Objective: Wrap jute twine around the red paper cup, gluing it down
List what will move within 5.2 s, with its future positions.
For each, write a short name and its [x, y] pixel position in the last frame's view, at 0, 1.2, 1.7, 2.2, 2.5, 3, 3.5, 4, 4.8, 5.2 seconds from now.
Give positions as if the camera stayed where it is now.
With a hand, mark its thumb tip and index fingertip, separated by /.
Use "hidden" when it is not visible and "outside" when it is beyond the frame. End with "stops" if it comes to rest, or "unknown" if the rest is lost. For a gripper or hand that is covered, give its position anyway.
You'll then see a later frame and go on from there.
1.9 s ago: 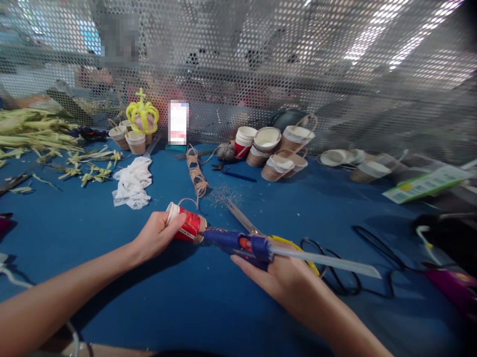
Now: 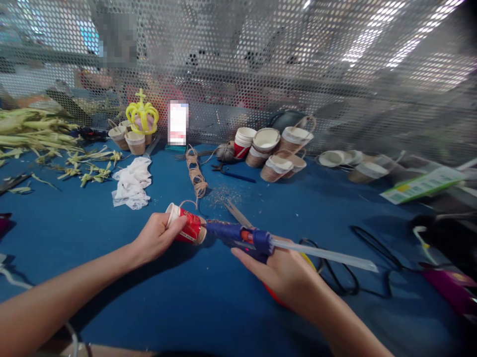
red paper cup: [187, 225] [187, 225] [188, 226] [187, 225] [184, 223] [185, 225] [187, 226] [187, 230] [189, 237] [189, 238]
blue hot glue gun: [243, 239] [243, 240] [241, 231] [247, 208] [244, 194] stops
left hand: [186, 217]/[191, 234] [186, 217]/[192, 232] [186, 220]/[186, 235] [183, 219]/[178, 238] [180, 217]/[179, 235] [180, 220]/[173, 238] [183, 225]/[177, 243] [188, 222]/[184, 238] [193, 234]/[194, 242] [192, 237]/[192, 245]
right hand: [237, 245]/[239, 251] [236, 246]/[237, 245] [234, 238]/[236, 244] [243, 216]/[248, 222] [244, 199]/[251, 209] [246, 192]/[250, 188] [192, 208]/[190, 219] [196, 206]/[197, 209] [209, 199]/[212, 202] [207, 201]/[209, 205]

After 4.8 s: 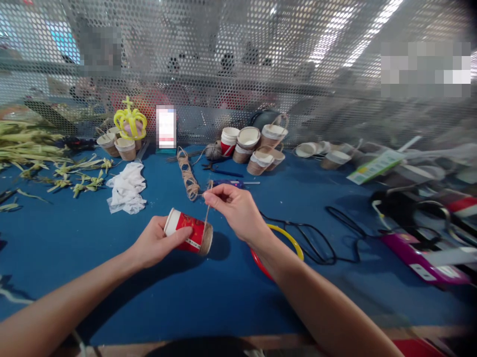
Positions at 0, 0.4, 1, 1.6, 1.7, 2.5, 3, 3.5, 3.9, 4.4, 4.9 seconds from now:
red paper cup: [189, 232] [189, 233] [189, 234] [188, 233] [188, 234] [179, 220] [182, 220] [182, 224] [189, 233] [185, 237] [184, 229]
left hand: [193, 229]/[194, 236] [192, 231]/[193, 239] [191, 233]/[189, 244] [189, 234]/[185, 246] [189, 234]/[187, 246] [183, 210]/[186, 214] [185, 214]/[188, 217] [188, 220]/[192, 222] [196, 237]/[192, 246] [194, 232]/[181, 245] [189, 223]/[185, 235]
right hand: [204, 195]/[206, 198] [202, 198]/[204, 201] [198, 206]/[200, 210] [194, 208]/[197, 214] [194, 209]/[196, 214] [197, 217]/[205, 225] [197, 229]/[208, 232] [200, 233]/[206, 228] [206, 222]/[187, 221] [184, 255]/[178, 226] [235, 191]/[236, 190]

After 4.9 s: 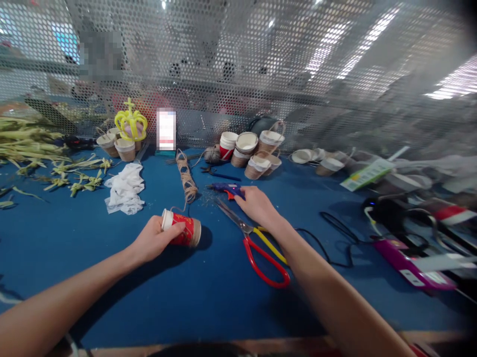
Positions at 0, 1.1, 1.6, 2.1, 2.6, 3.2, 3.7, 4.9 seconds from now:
blue hot glue gun: [231, 191] [231, 227] [231, 228] [229, 234] [231, 231] [232, 227] [232, 226] [232, 231]
left hand: [187, 224]/[182, 236] [185, 220]/[189, 227] [184, 220]/[186, 227] [186, 221]/[188, 227] [186, 221]/[190, 229] [186, 222]/[188, 233] [186, 224]/[185, 236] [187, 224]/[190, 234]
right hand: [233, 194]/[233, 193] [226, 236]/[229, 243] [231, 234]/[226, 242] [232, 237]/[226, 247] unknown

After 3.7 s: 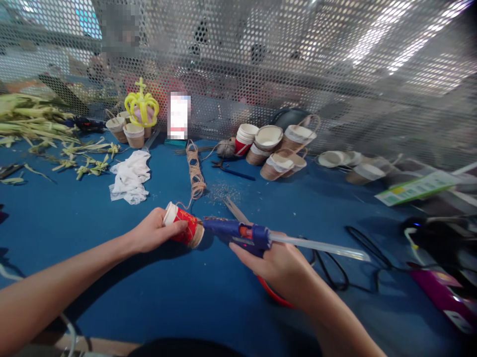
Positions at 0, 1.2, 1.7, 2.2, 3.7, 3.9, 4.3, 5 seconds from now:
blue hot glue gun: [241, 234] [240, 241] [241, 236] hidden [240, 243] [242, 239] [241, 232] [256, 204]
left hand: [189, 224]/[187, 235] [190, 223]/[192, 234] [190, 224]/[190, 235] [187, 224]/[183, 239] [190, 222]/[194, 232] [192, 222]/[197, 228] [191, 223]/[189, 235] [188, 222]/[180, 233]

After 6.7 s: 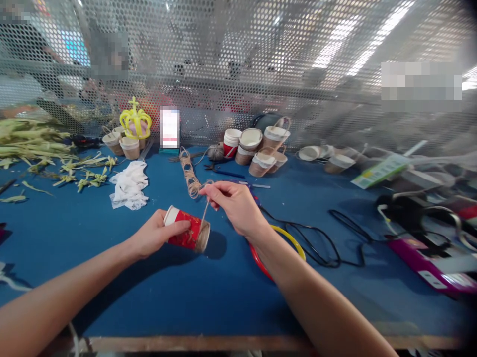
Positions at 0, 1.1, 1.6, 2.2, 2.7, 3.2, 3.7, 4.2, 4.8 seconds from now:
red paper cup: [187, 230] [187, 231] [186, 228] [185, 229] [177, 213] [176, 212] [177, 213] [183, 220] [186, 213]
left hand: [194, 223]/[191, 232] [190, 230]/[181, 242] [188, 230]/[176, 242] [187, 230]/[178, 241] [182, 204]/[185, 211] [182, 207]/[186, 214] [183, 206]/[189, 214] [183, 206]/[187, 223] [186, 213]/[187, 228]
right hand: [204, 187]/[200, 195] [194, 201]/[192, 211] [196, 199]/[192, 209] [192, 205]/[188, 216] [195, 202]/[200, 211] [192, 215]/[193, 217] [191, 212]/[197, 217] [218, 189]/[223, 199] [244, 192]/[252, 194]

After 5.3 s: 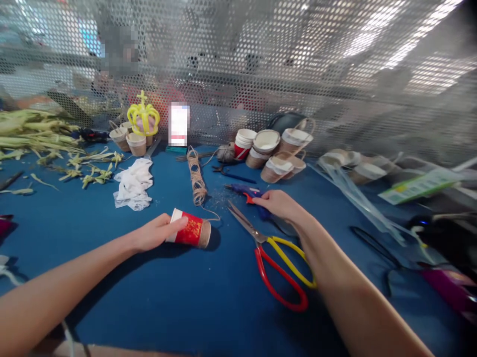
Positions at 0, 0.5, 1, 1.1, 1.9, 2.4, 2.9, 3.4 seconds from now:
blue hot glue gun: [249, 194] [270, 196] [244, 239] [241, 239] [239, 242] [242, 236] stops
left hand: [188, 220]/[178, 241] [189, 244]/[186, 254] [187, 240]/[185, 242] [187, 238]/[183, 241] [187, 235]/[191, 233] [184, 241]/[179, 245] [183, 243]/[181, 248] [182, 246]/[180, 248]
right hand: [251, 199]/[262, 208] [258, 212]/[255, 216] [234, 247]/[245, 255] [233, 247]/[240, 252] [234, 248]/[238, 255] [235, 243]/[234, 248] [237, 246]/[252, 262] [237, 247]/[256, 259]

